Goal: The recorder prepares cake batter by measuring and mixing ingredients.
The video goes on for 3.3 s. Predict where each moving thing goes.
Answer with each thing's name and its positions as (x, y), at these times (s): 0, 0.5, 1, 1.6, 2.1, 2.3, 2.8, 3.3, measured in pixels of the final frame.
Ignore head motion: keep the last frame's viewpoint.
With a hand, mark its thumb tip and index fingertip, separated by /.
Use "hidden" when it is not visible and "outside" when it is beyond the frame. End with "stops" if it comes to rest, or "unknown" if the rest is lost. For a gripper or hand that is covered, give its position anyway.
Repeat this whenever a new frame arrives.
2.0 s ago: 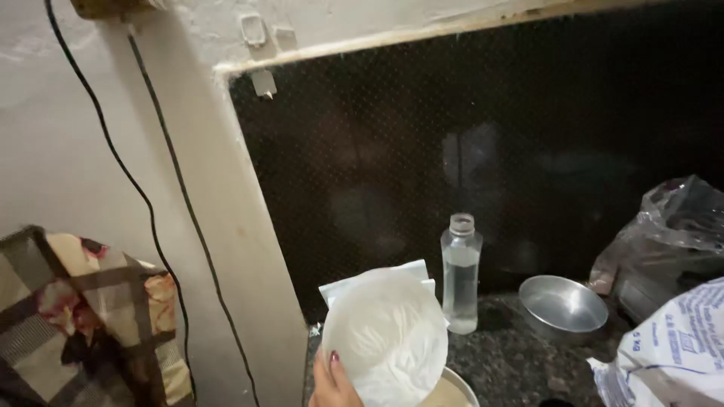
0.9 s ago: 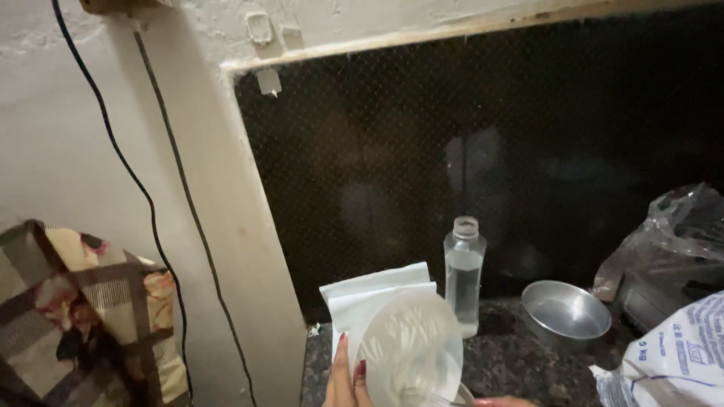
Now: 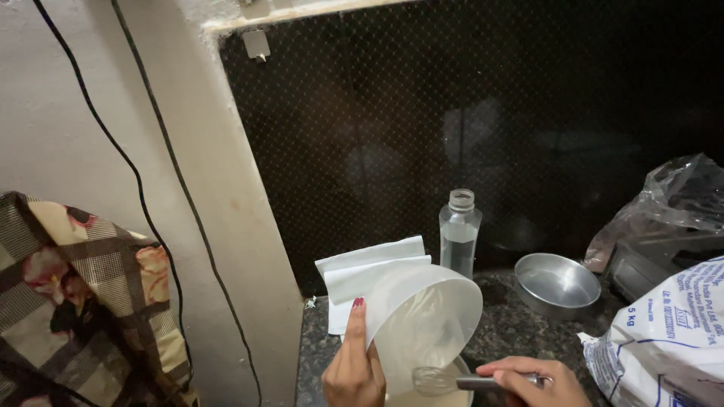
translucent white mixing bowl: (421, 324) (435, 326) (433, 324) (411, 319) (400, 319) (405, 320) (407, 317) (397, 299)
small steel whisk: (464, 382) (464, 371) (463, 379) (489, 406) outside (481, 365) (458, 387) (483, 396)
left hand: (368, 336)/(356, 304) (375, 339)/(368, 303) (375, 338)/(368, 300) (362, 328)/(346, 294) (353, 333)/(338, 300) (356, 329)/(341, 299) (356, 330)/(343, 297) (352, 316)/(345, 314)
right hand: (501, 373)/(491, 370) (491, 353)/(481, 355) (488, 365)/(481, 367) outside/(519, 400) outside/(510, 405) (523, 375)/(512, 369) outside/(502, 383) (539, 405)/(521, 404)

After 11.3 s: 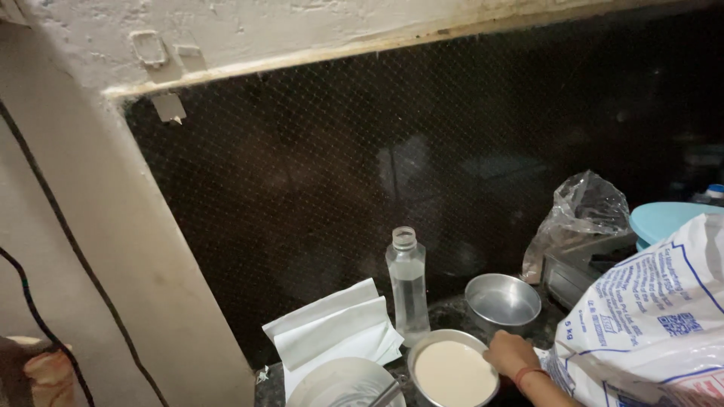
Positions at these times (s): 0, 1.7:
round cake tin with batter: (454, 372) (441, 341)
clear water bottle: (408, 287) (384, 262)
right hand: (489, 353)/(497, 350) (477, 355)/(479, 353)

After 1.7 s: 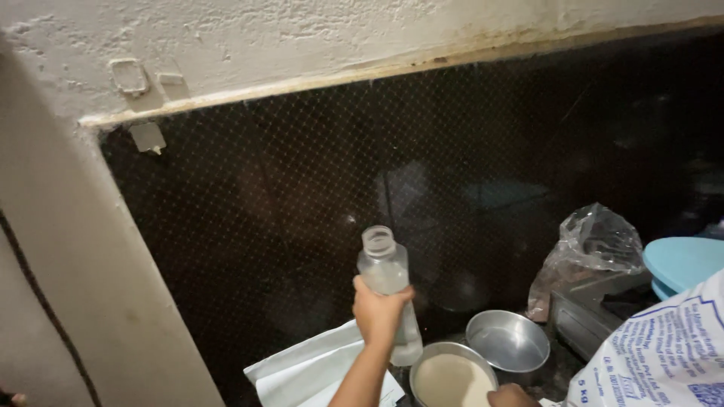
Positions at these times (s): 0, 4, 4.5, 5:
round cake tin with batter: (452, 381) (451, 358) stops
clear water bottle: (390, 296) outside stops
right hand: (492, 399)/(495, 396) outside outside outside

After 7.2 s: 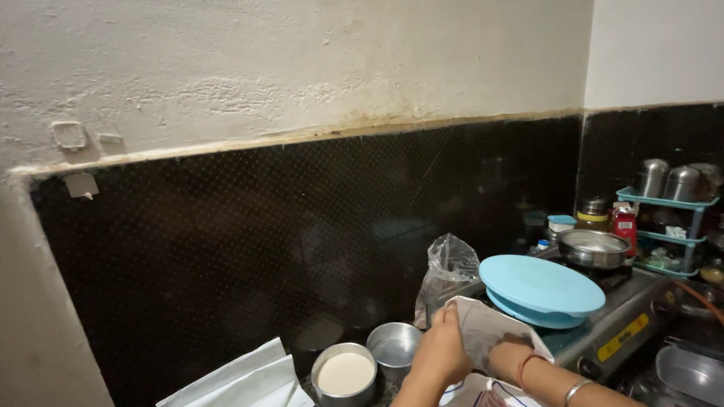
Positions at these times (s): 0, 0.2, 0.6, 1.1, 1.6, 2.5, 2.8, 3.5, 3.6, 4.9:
large white printed premix bag: (489, 360) (487, 364) (498, 367) (487, 351) (484, 350) (501, 337) stops
flour-dusted black measuring cup: hidden hidden (484, 328) hidden hidden outside (541, 401) outside outside hidden
left hand: (457, 355)/(448, 305) (458, 360)/(447, 305) (453, 353)/(449, 294) (442, 328)/(434, 328) (460, 326)/(444, 320) outside outside outside outside outside
right hand: (490, 363)/(492, 361) (497, 383)/(497, 375) (526, 353)/(505, 343) (503, 352)/(494, 341) (505, 342)/(507, 331) outside outside/(570, 399) outside/(578, 402) outside/(578, 404) outside

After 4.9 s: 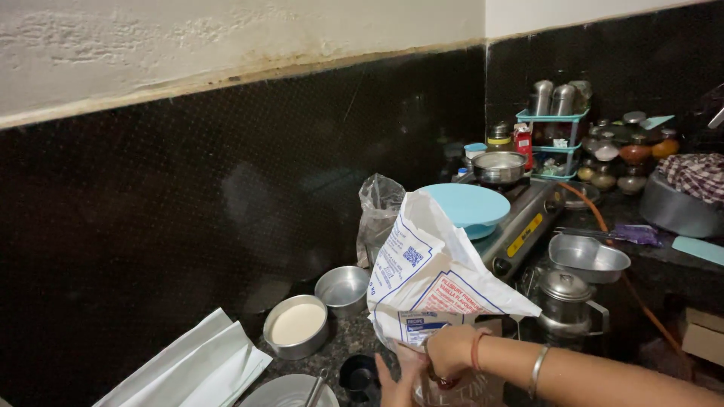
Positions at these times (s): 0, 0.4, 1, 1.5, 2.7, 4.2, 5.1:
brown cake mix pouch: (455, 367) (453, 372) (451, 373) (447, 371) (451, 376) (459, 382) (457, 398)
flour-dusted black measuring cup: hidden (437, 341) (446, 350) (440, 353) (440, 358) (456, 351) (414, 337)
left hand: (425, 393)/(369, 362) (426, 380)/(391, 363) (397, 393)/(402, 375) (385, 349)/(416, 333) (396, 360)/(409, 349) (422, 352)/(425, 345) (351, 330)/(354, 331)
right hand: (446, 375)/(453, 366) (442, 378)/(444, 376) (482, 343)/(477, 349) (464, 353)/(460, 362) (464, 354)/(459, 362) (496, 334)/(488, 343) (465, 311)/(459, 324)

